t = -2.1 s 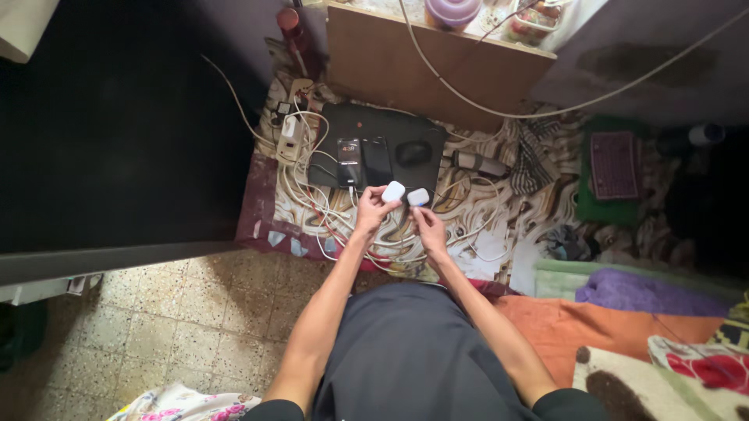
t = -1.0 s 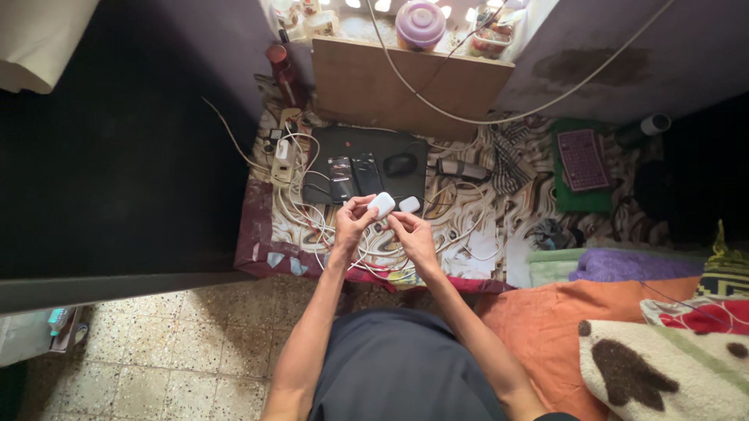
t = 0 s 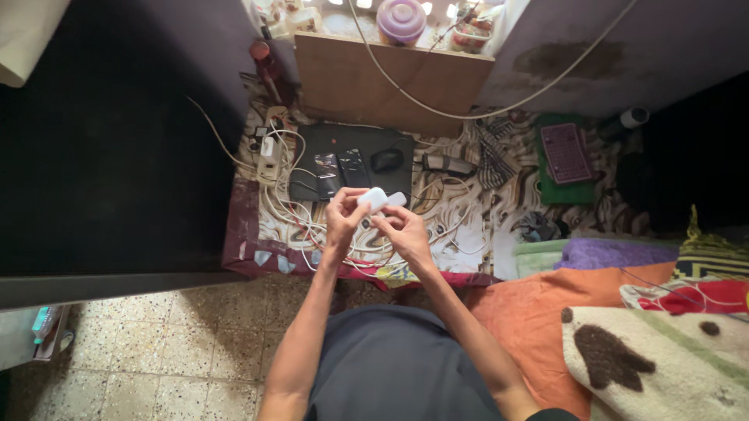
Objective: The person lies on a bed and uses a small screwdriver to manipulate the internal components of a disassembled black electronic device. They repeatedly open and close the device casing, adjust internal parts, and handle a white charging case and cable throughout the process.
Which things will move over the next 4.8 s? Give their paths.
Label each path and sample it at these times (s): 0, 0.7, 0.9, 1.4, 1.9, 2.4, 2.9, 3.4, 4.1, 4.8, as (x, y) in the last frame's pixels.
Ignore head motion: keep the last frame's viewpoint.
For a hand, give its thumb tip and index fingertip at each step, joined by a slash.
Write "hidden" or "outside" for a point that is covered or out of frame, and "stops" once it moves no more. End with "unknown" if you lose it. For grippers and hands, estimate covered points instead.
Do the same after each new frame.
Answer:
white earbud charging case: (373, 200) (358, 203) (358, 205) (360, 208) (362, 203) (364, 203) (341, 193) (338, 196) (347, 199) (354, 194)
red charging cable with white plug: (376, 215) (365, 218) (364, 218) (365, 222) (370, 216) (374, 215) (365, 208) stops
left hand: (368, 204)/(367, 192) (341, 194)/(362, 190) (343, 196)/(362, 194) (344, 198)/(363, 197) (344, 200)/(365, 185) (350, 203)/(367, 188) (315, 190)/(343, 185) (315, 191)/(339, 193) (330, 191)/(346, 195) (348, 194)/(359, 178)
right hand: (377, 219)/(375, 212) (366, 220)/(358, 227) (365, 222)/(358, 226) (366, 224)/(359, 224) (372, 218)/(364, 218) (376, 214)/(371, 225) (366, 217)/(362, 204) stops

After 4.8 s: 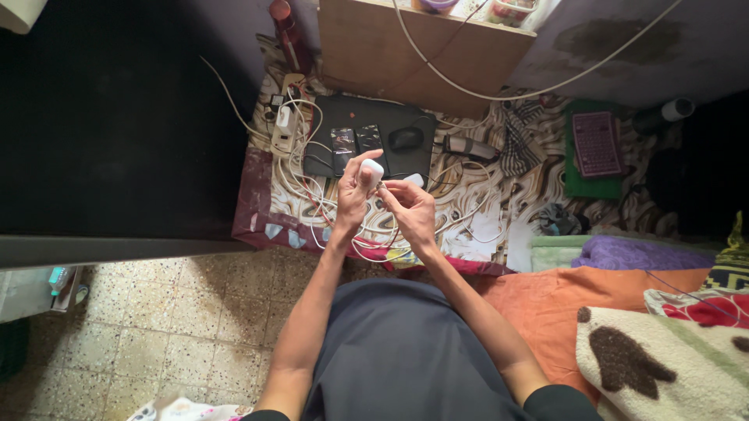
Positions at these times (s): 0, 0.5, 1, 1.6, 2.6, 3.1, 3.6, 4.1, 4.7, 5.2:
white earbud charging case: (372, 171) (371, 178) (374, 179) (374, 178) (378, 176) (370, 180) (348, 170) (358, 176) stops
left hand: (366, 170)/(378, 155) (370, 168)/(379, 157) (373, 168)/(383, 164) (373, 169)/(383, 161) (371, 170)/(380, 159) (360, 174)/(373, 166) (331, 164)/(349, 152) (343, 172)/(361, 156) (344, 171)/(362, 161) (347, 175)/(364, 164)
right hand: (383, 192)/(382, 184) (381, 196)/(377, 189) (382, 197)/(377, 189) (383, 195)/(378, 189) (384, 194)/(384, 184) (380, 198)/(382, 187) (385, 195)/(385, 187) (377, 197)/(370, 198) (376, 200)/(368, 205) (374, 199)/(366, 203)

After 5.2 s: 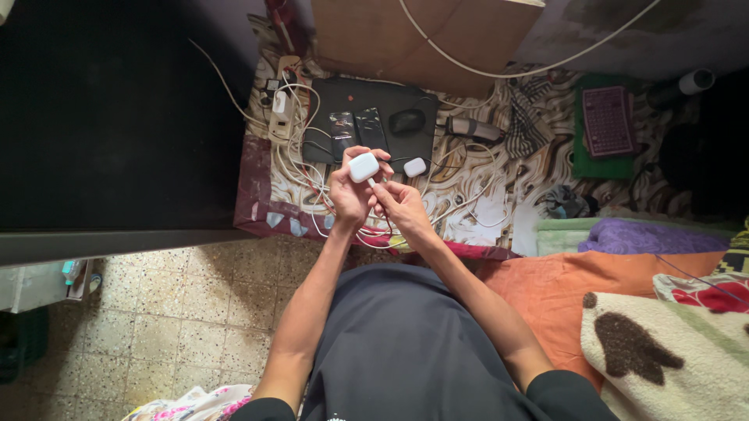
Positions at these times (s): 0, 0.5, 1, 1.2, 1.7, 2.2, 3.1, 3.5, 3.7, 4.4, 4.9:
white earbud charging case: (363, 166) (366, 167) (366, 167) (369, 165) (384, 162) (407, 154) (426, 147) (422, 157) (427, 158) (424, 148) (424, 148)
red charging cable with white plug: (371, 182) (374, 182) (373, 180) (378, 178) (388, 175) (405, 170) (424, 165) (418, 176) (425, 175) hidden hidden
black wireless mouse: (406, 122) (406, 122) (406, 122) (406, 122) (406, 122) (406, 122) (406, 122) (413, 134) (418, 140) (399, 159) (380, 165)
left hand: (346, 164)/(364, 152) (351, 164)/(369, 153) (351, 163)/(371, 151) (353, 161)/(374, 148) (369, 158)/(386, 148) (396, 167)/(390, 153) (416, 160)/(412, 150) (408, 148)/(411, 117) (410, 158)/(420, 130) (379, 158)/(386, 137) (357, 152)/(382, 138)
right hand: (376, 188)/(367, 192) (377, 186)/(372, 195) (378, 185)/(371, 193) (382, 183)/(373, 188) (391, 179)/(382, 180) (407, 173)/(401, 174) (426, 166)/(427, 164) (423, 179)/(424, 175) (434, 169)/(430, 168) (399, 182)/(416, 154) (396, 181)/(397, 169)

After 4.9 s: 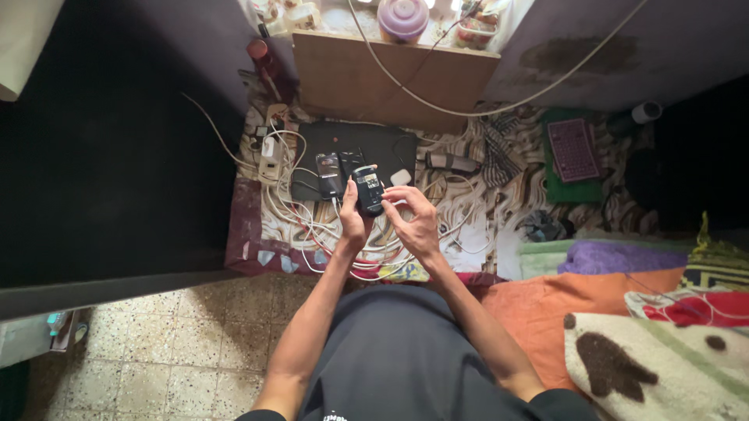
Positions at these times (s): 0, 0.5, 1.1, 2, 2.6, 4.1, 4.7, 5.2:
black wireless mouse: (369, 191) (374, 190) (370, 193) (368, 197) (369, 197) (377, 206) (370, 205) (369, 206)
small blue battery: hidden hidden hidden (362, 202) (366, 202) (404, 188) (392, 207) (392, 205)
left hand: (347, 180)/(369, 166) (353, 187)/(373, 171) (353, 192)/(367, 173) (343, 190)/(365, 175) (351, 190)/(372, 177) (375, 196)/(381, 178) (395, 219)/(380, 174) (397, 220)/(376, 173)
right hand: (384, 203)/(384, 193) (373, 211)/(380, 197) (370, 208)/(380, 200) (407, 195)/(397, 185) (373, 198)/(375, 198) (416, 181)/(399, 180) (396, 197)/(386, 202) (397, 201)/(386, 209)

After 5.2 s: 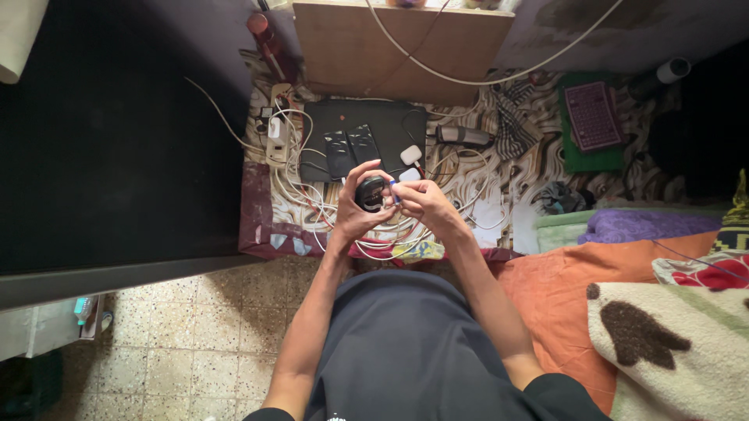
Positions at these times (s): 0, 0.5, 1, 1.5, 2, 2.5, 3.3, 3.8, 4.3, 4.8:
small blue battery: (394, 192) (395, 186) (410, 169) (377, 179) (360, 191) (360, 196) hidden hidden hidden hidden
left hand: (399, 208)/(376, 159) (399, 205)/(374, 156) (371, 191)/(355, 148) (346, 187)/(358, 153) (342, 187)/(364, 158) (343, 187)/(362, 159) (362, 187)/(365, 165) (360, 188)/(361, 164) (363, 197)/(353, 160) (356, 190)/(354, 159)
right hand: (399, 188)/(388, 196) (397, 191)/(391, 198) (417, 167)/(403, 162) (380, 186)/(381, 163) (361, 200)/(363, 183) (362, 203)/(364, 181) (390, 188)/(400, 162) (390, 188)/(397, 167) (395, 189)/(395, 168) (394, 183)/(387, 173)

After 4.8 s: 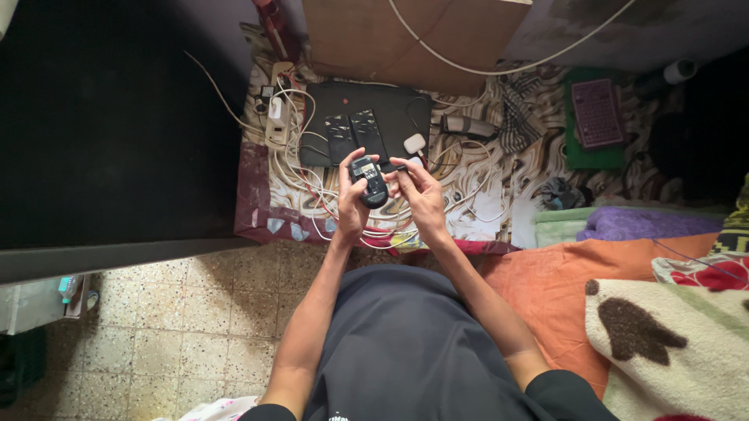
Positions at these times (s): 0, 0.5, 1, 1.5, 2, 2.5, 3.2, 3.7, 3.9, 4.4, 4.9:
small black battery cover: (407, 188) (404, 195) (397, 210) (416, 190) (407, 207) (413, 208) (391, 179) (392, 181) (390, 179) (394, 181) (398, 171)
left hand: (361, 182)/(360, 149) (365, 182)/(358, 149) (364, 182)/(357, 148) (361, 180)/(356, 147) (367, 188)/(367, 153) (371, 192)/(377, 159) (371, 188)/(369, 152) (372, 188)/(368, 152) (371, 191)/(366, 148) stops
right hand: (400, 175)/(393, 165) (390, 185)/(391, 189) (375, 209)/(374, 185) (379, 201)/(396, 170) (379, 199)/(383, 190) (384, 201)/(389, 194) (397, 178)/(391, 172) (400, 180)/(401, 182) (394, 183)/(395, 173) (400, 184)/(400, 176) (404, 176)/(406, 166)

